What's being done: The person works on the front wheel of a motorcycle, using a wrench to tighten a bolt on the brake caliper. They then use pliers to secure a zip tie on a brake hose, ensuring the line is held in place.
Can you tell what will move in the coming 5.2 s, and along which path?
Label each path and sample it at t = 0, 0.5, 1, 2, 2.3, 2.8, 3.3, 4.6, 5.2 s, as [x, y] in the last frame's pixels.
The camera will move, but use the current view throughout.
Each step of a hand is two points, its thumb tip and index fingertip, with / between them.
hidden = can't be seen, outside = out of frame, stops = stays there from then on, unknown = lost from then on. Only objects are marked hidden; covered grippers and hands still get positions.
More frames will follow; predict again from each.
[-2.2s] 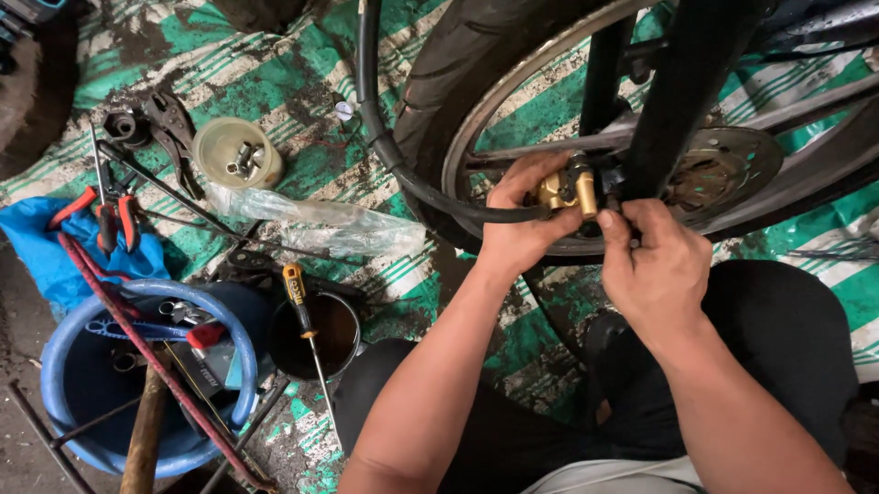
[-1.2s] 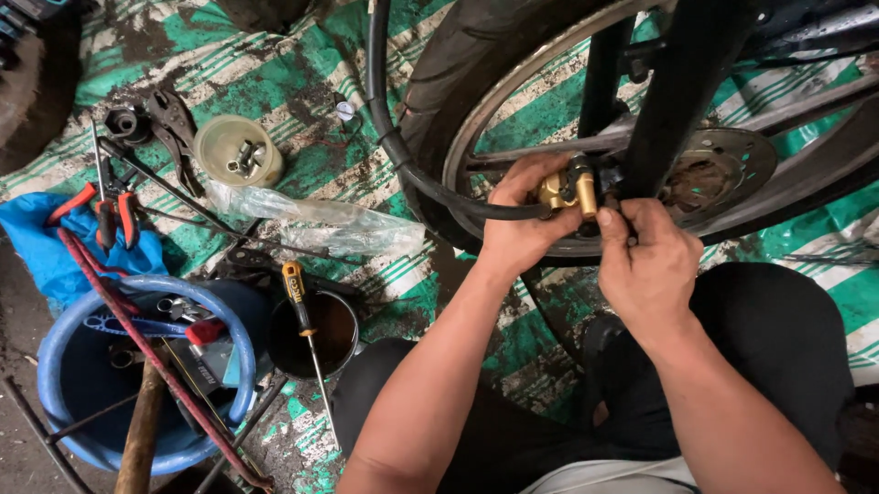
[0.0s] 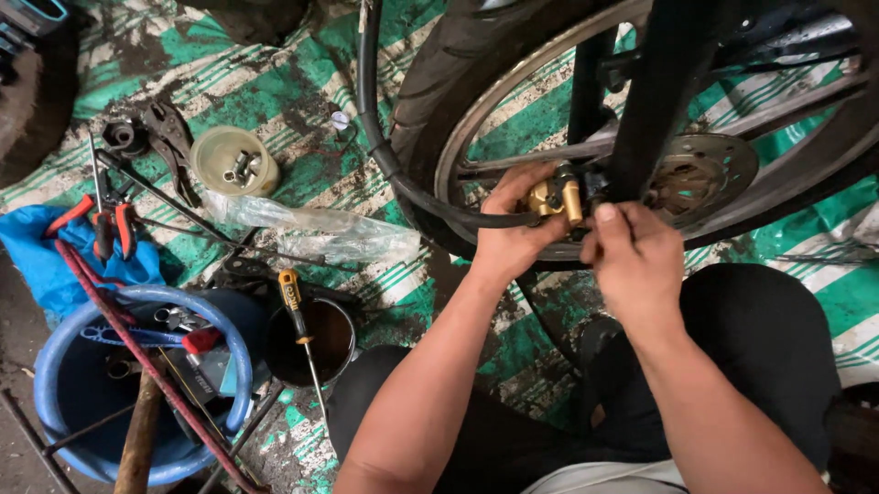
right hand: [609, 208]/[590, 229] [607, 209]/[591, 222] [611, 211]/[595, 225] [610, 211]/[589, 223] [607, 209]/[586, 230] [614, 205]/[588, 225] [608, 207]/[591, 223] [597, 207]/[588, 221] [596, 210]/[610, 210]

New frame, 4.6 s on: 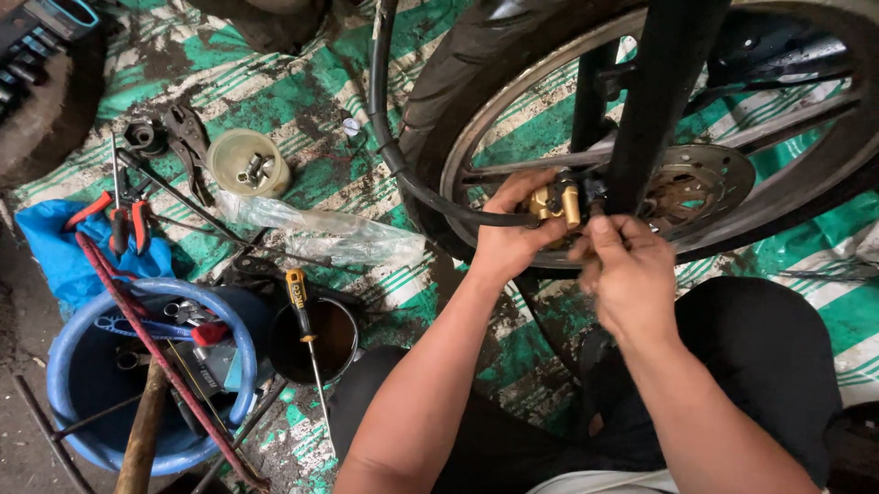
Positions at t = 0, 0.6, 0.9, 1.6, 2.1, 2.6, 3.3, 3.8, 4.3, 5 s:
left hand: [570, 222]/[552, 176] [567, 215]/[557, 173] stops
right hand: [599, 216]/[590, 230] [597, 219]/[611, 219] [601, 229]/[617, 227] [606, 223]/[608, 226] [603, 220]/[601, 233] [602, 223]/[609, 226] [608, 217]/[600, 224] [600, 221]/[593, 233] [597, 225]/[597, 226] [601, 222]/[597, 221]

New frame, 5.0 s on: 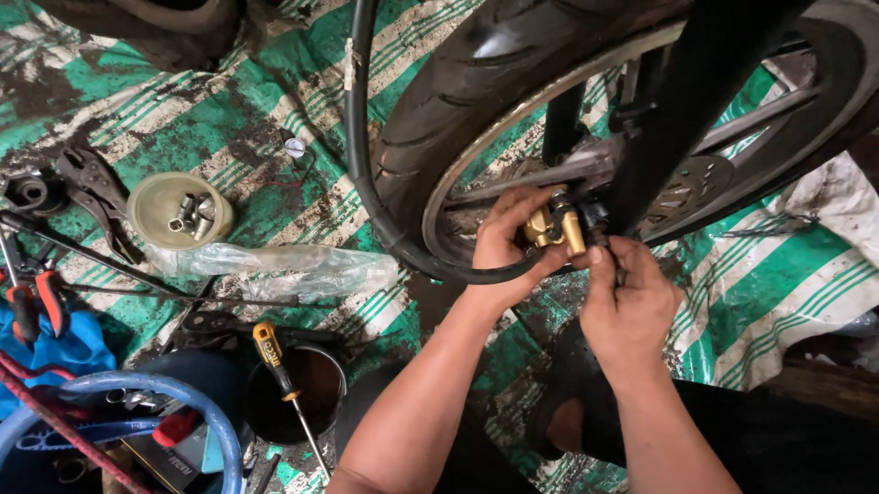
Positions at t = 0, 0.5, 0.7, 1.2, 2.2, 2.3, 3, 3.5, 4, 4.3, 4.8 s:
right hand: [603, 244]/[598, 243] [601, 244]/[598, 243] [599, 243]/[599, 241] [601, 242]/[602, 240] [611, 232]/[591, 262] [614, 235]/[593, 265] [610, 234]/[609, 241] [604, 234]/[595, 248] [608, 233]/[598, 270] [594, 237]/[593, 251] [593, 242]/[606, 250]

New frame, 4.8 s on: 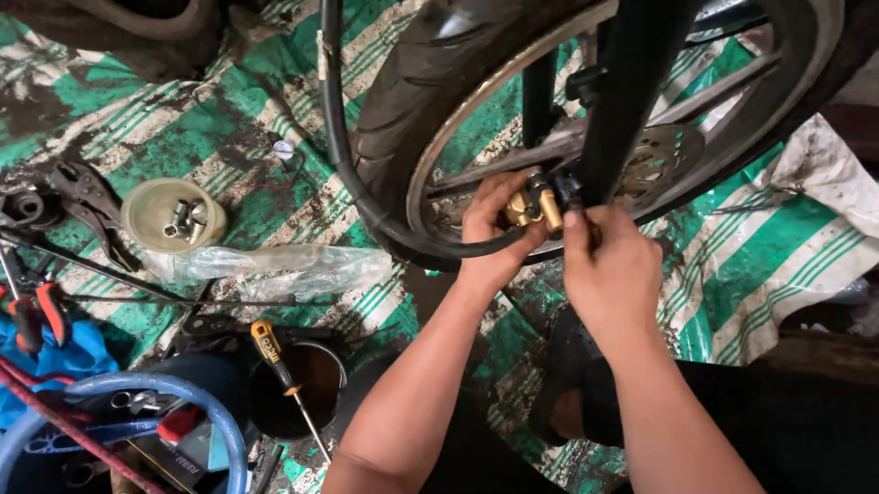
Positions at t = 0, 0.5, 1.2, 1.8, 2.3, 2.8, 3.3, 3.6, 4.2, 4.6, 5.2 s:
gold brake caliper: [536, 204] [537, 204] [537, 203] [536, 204] [536, 204] [537, 209] [526, 211] [515, 208] [501, 204] [507, 208] [532, 215]
steel mounting bolt: hidden hidden hidden hidden hidden [565, 264] [525, 272] [506, 276] [469, 283] [496, 294] [556, 262]
left hand: [553, 224]/[530, 174] [550, 225]/[531, 173] [552, 224]/[531, 171] [552, 223]/[531, 172] [551, 225]/[530, 171] [551, 225]/[529, 176] [532, 213]/[511, 165] [525, 204]/[500, 162] [512, 201]/[488, 161] [521, 210]/[490, 163] [544, 214]/[528, 172]
right hand: [570, 216]/[585, 224] [597, 201]/[568, 235] [578, 202]/[570, 224] [586, 198]/[573, 231] [583, 201]/[569, 227] [566, 292]/[559, 257] [515, 317]/[492, 299] [463, 309]/[462, 304] [476, 295]/[466, 282] [499, 292]/[485, 288] [569, 283]/[573, 264]

